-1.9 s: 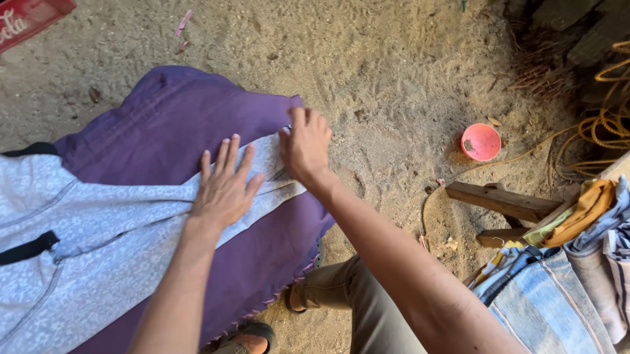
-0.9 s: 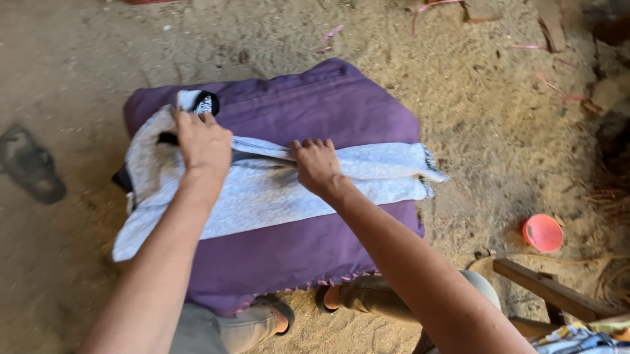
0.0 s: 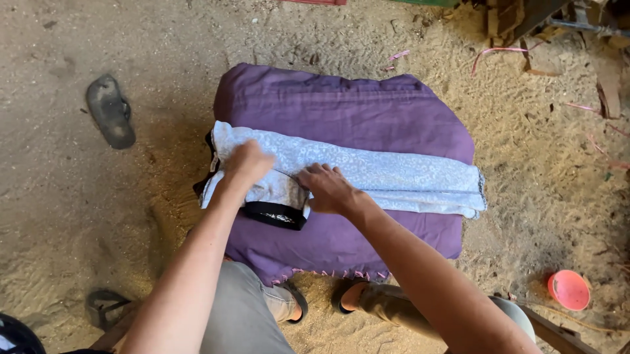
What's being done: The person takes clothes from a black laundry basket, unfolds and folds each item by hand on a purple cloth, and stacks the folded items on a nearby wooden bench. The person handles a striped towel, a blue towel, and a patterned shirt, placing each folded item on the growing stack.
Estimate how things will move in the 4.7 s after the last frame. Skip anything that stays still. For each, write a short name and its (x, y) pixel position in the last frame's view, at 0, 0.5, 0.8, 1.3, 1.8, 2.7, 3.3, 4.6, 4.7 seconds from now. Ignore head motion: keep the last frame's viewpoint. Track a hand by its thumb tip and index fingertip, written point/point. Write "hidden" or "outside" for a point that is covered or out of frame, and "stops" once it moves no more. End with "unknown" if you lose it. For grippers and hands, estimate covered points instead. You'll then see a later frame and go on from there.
light blue patterned shirt with black collar: (330, 179) (331, 175) (332, 178) (330, 177) (333, 178) (343, 178) (339, 177) (321, 176) (317, 175)
left hand: (279, 165)/(262, 162) (218, 154)/(206, 146) (264, 147)/(260, 150) (248, 164)/(244, 165) (305, 176)/(303, 150) (453, 204)/(447, 182) (471, 191)/(454, 186) (405, 160)/(381, 168) (382, 167)/(377, 170)
right hand: (311, 202)/(301, 182) (302, 207)/(292, 207) (303, 172)/(301, 171) (304, 166)/(306, 169) (328, 166)/(333, 169) (457, 193)/(458, 206) (432, 209)/(438, 196) (403, 198)/(401, 195) (402, 199)/(398, 197)

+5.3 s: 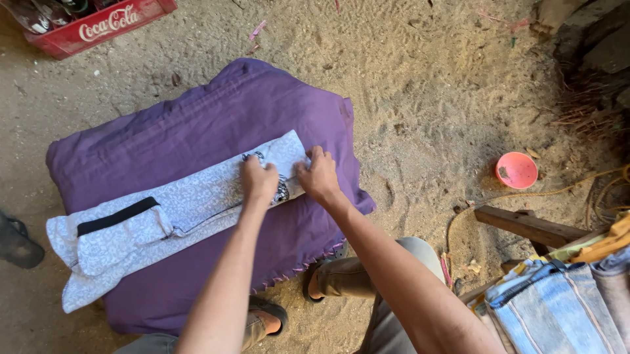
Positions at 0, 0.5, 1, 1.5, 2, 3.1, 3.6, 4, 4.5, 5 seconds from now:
light blue patterned shirt with black collar: (182, 209) (180, 211) (185, 208) (182, 212) (205, 199) (185, 208) (176, 217) (165, 220) stops
left hand: (269, 165)/(262, 164) (263, 166)/(253, 155) (264, 163)/(253, 156) (290, 152)/(271, 157) (314, 146)/(310, 151) (151, 199)/(147, 195) (117, 224)/(118, 223) (143, 225)/(125, 212) (176, 219)/(160, 195) (165, 214)/(147, 194)
right hand: (298, 165)/(309, 157) (289, 158)/(302, 159) (291, 154)/(301, 160) (271, 178)/(277, 168) (304, 171)/(309, 156) (231, 174)/(244, 163) (211, 198)/(222, 169) (208, 193)/(225, 163) (180, 217)/(178, 189) (187, 219)/(186, 190)

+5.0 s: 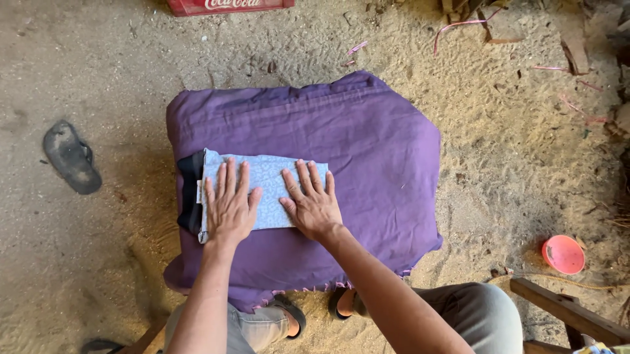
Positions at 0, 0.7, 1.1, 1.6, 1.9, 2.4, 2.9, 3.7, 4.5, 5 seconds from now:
light blue patterned shirt with black collar: (258, 193) (258, 195) (264, 194) (288, 179) (286, 189) (288, 190) (305, 204) (487, 209) (554, 220) (547, 174)
left hand: (260, 188)/(246, 163) (250, 187)/(227, 171) (244, 128)/(234, 153) (282, 185)/(256, 160) (276, 190)/(251, 175) (272, 186)/(245, 183) (296, 202)/(284, 190) (479, 212)/(442, 173) (539, 228)/(503, 190) (530, 178)/(496, 144)
right hand: (280, 200)/(284, 172) (294, 184)/(322, 166) (265, 200)/(265, 183) (287, 238)/(273, 229) (293, 242)/(287, 229) (301, 185)/(312, 175) (317, 197)/(320, 187) (509, 220)/(518, 199) (578, 233)/(583, 216) (580, 190)/(585, 174)

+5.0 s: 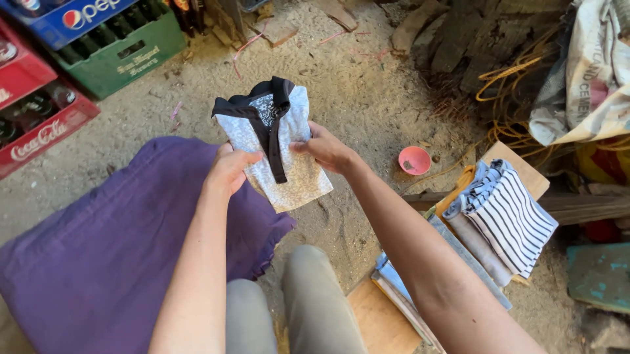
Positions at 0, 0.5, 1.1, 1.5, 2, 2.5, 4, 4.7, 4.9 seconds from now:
light blue patterned shirt with black collar: (274, 146) (298, 126) (414, 183) (458, 239) (475, 284) (445, 286) (452, 293) (441, 291) (439, 291)
left hand: (264, 155)/(243, 143) (287, 133)/(277, 117) (395, 178)/(398, 158) (438, 218)/(436, 198) (445, 268)/(440, 251) (429, 327)/(411, 285) (465, 283)/(474, 261) (436, 287)/(450, 263) (437, 287)/(451, 263)
right hand: (286, 147)/(290, 132) (308, 129)/(318, 116) (430, 188)/(442, 176) (477, 237)/(487, 222) (490, 283)/(495, 268) (452, 274)/(454, 258) (454, 265)/(488, 261) (462, 276)/(482, 273) (462, 276)/(481, 274)

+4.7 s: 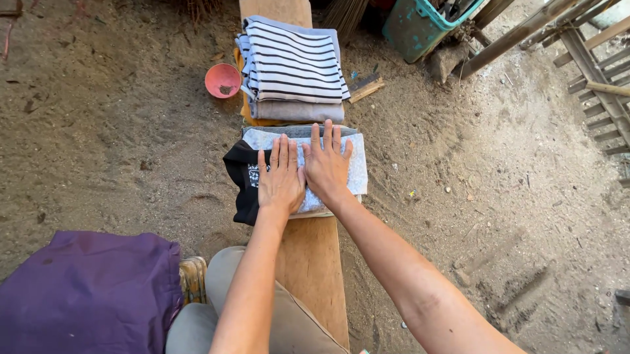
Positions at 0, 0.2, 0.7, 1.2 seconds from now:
left hand: (302, 169)/(293, 142) (302, 169)/(294, 141) (226, 171)/(206, 147) (14, 279)/outside
right hand: (302, 145)/(315, 126) (304, 145)/(316, 126) (263, 140)/(268, 138) (83, 210)/(75, 208)

